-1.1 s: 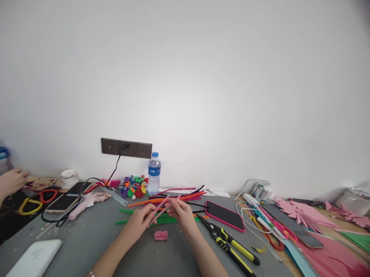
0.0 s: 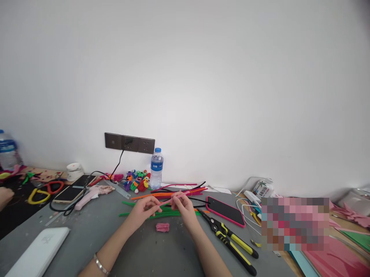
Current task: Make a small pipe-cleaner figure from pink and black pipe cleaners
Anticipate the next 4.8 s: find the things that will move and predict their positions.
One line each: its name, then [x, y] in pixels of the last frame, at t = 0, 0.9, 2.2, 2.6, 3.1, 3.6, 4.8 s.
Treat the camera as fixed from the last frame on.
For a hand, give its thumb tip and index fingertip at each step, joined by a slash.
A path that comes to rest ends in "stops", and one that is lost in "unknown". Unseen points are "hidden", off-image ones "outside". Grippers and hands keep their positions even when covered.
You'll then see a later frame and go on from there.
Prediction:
folded pink pipe-cleaner bundle: [162, 228] [163, 228] [162, 209] [163, 209] [163, 211] [164, 214] [161, 214]
short pink pipe cleaner: [165, 203] [183, 199] [182, 205] [182, 207] [182, 209] [182, 210] [176, 209]
short pink pipe cleaner: [182, 205] [184, 211] [182, 197] [181, 195] stops
left hand: [161, 205]/[159, 207] [159, 232]/[161, 227] [161, 210]/[160, 206] [159, 211]/[159, 207] [160, 212]/[160, 207] [160, 214]/[160, 211] [158, 215]/[158, 204]
right hand: [174, 197]/[172, 199] [176, 198]/[178, 200] [168, 206]/[172, 210] [169, 206]/[174, 210] [168, 209]/[174, 212] [167, 211]/[173, 213] [171, 210]/[174, 213]

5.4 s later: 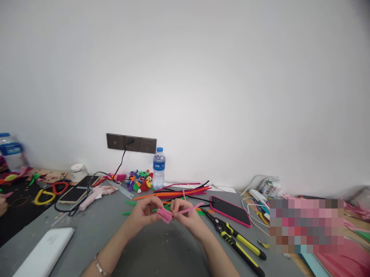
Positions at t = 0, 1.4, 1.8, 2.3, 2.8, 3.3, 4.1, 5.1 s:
folded pink pipe-cleaner bundle: [165, 215] [166, 231] [165, 239] [165, 231] stops
short pink pipe cleaner: [183, 212] [180, 202] [177, 204] [174, 209] [172, 209] [172, 211] [168, 204] [165, 206]
left hand: [161, 215]/[161, 209] [166, 230]/[162, 221] [168, 230]/[167, 227] [167, 205]/[163, 211] [168, 207]/[163, 216] [172, 226]/[168, 234] [164, 205]/[163, 206] [163, 202]/[163, 204]
right hand: [174, 214]/[177, 217] [178, 203]/[178, 206] [173, 204]/[174, 206] [165, 210]/[168, 213] [171, 209]/[172, 209] [170, 215]/[171, 213] [170, 205]/[173, 206] [166, 208]/[167, 212]

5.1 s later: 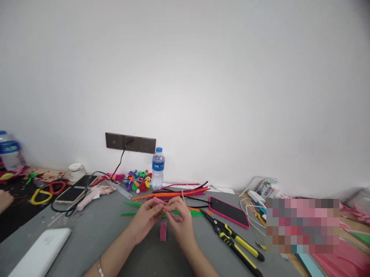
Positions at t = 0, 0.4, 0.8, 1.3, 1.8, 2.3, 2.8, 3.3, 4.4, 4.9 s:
short pink pipe cleaner: [164, 207] [161, 205] [163, 209] [166, 221] [166, 208] [163, 208] stops
left hand: [162, 203]/[162, 205] [162, 202]/[159, 204] [166, 212]/[162, 213] [170, 231]/[165, 232] [167, 212]/[166, 210] [165, 208]/[162, 213] [165, 209]/[163, 213] [164, 207]/[164, 212] [162, 207]/[161, 212] [161, 206]/[159, 207]
right hand: [165, 209]/[165, 214] [165, 209]/[165, 211] [165, 214]/[168, 214] [167, 226]/[167, 217] [170, 205]/[173, 206] [168, 206]/[170, 208] [171, 204]/[171, 206] [168, 206]/[169, 209] [166, 207]/[165, 206] [164, 209]/[165, 209]

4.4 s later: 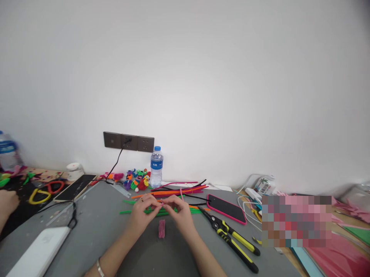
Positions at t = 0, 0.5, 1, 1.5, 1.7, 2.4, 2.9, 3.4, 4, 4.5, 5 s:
short pink pipe cleaner: [182, 194] [182, 194] [181, 194] [182, 194] [181, 194] [189, 199] [179, 202] [177, 204] stops
right hand: [164, 205]/[163, 204] [163, 207]/[163, 207] [163, 208]/[163, 209] [164, 204]/[164, 209] [165, 202]/[166, 207] [185, 191]/[190, 199] [167, 203]/[169, 205] [162, 204]/[166, 208] [164, 203]/[167, 206] [168, 203]/[167, 203] [169, 205]/[167, 208]

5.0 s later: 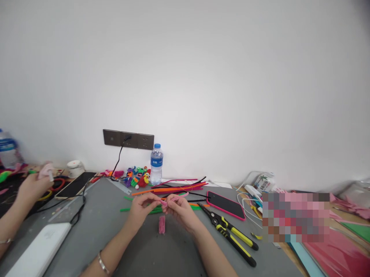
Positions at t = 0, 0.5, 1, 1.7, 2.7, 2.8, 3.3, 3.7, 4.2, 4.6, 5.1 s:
short pink pipe cleaner: [162, 202] [163, 208] [160, 208] [155, 217] hidden hidden [155, 217] stops
short pink pipe cleaner: [175, 199] [173, 203] [174, 198] [171, 201] [168, 205] [167, 207] [169, 200] [165, 202] [164, 200] [160, 199] [159, 199]
left hand: [160, 201]/[160, 202] [163, 205]/[161, 207] [161, 207]/[160, 209] [161, 206]/[160, 209] [169, 220]/[161, 228] [169, 224]/[161, 229] [164, 206]/[162, 205] [161, 202]/[160, 205] [159, 196]/[158, 198] stops
right hand: [169, 202]/[167, 204] [169, 209]/[168, 211] [172, 196]/[172, 199] [164, 202]/[167, 204] [166, 207]/[167, 207] [165, 210]/[167, 209] [169, 199]/[174, 199] [169, 200]/[175, 202] [164, 202]/[166, 203] [161, 203]/[164, 204] [160, 205]/[162, 205]

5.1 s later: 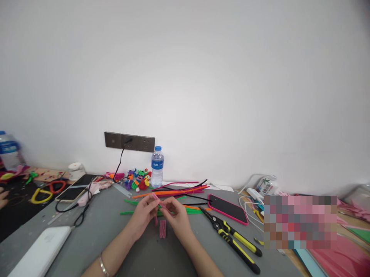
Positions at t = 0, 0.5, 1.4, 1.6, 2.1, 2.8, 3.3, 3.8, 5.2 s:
short pink pipe cleaner: [160, 202] [161, 204] [166, 214] [166, 209] [166, 206] [164, 203] [160, 201] [159, 200] [165, 213]
left hand: [160, 200]/[157, 202] [161, 201]/[157, 204] [168, 217]/[157, 214] [168, 209]/[163, 215] [166, 209]/[164, 219] [164, 205]/[163, 212] [162, 201]/[164, 200] [160, 201]/[159, 200] [167, 212]/[163, 210]
right hand: [160, 209]/[163, 208] [167, 205]/[168, 205] [166, 211]/[165, 207] [168, 206]/[171, 204] [168, 205]/[173, 204] [170, 201]/[172, 201] [166, 207]/[163, 211] [163, 208]/[159, 207] [166, 212]/[167, 213]

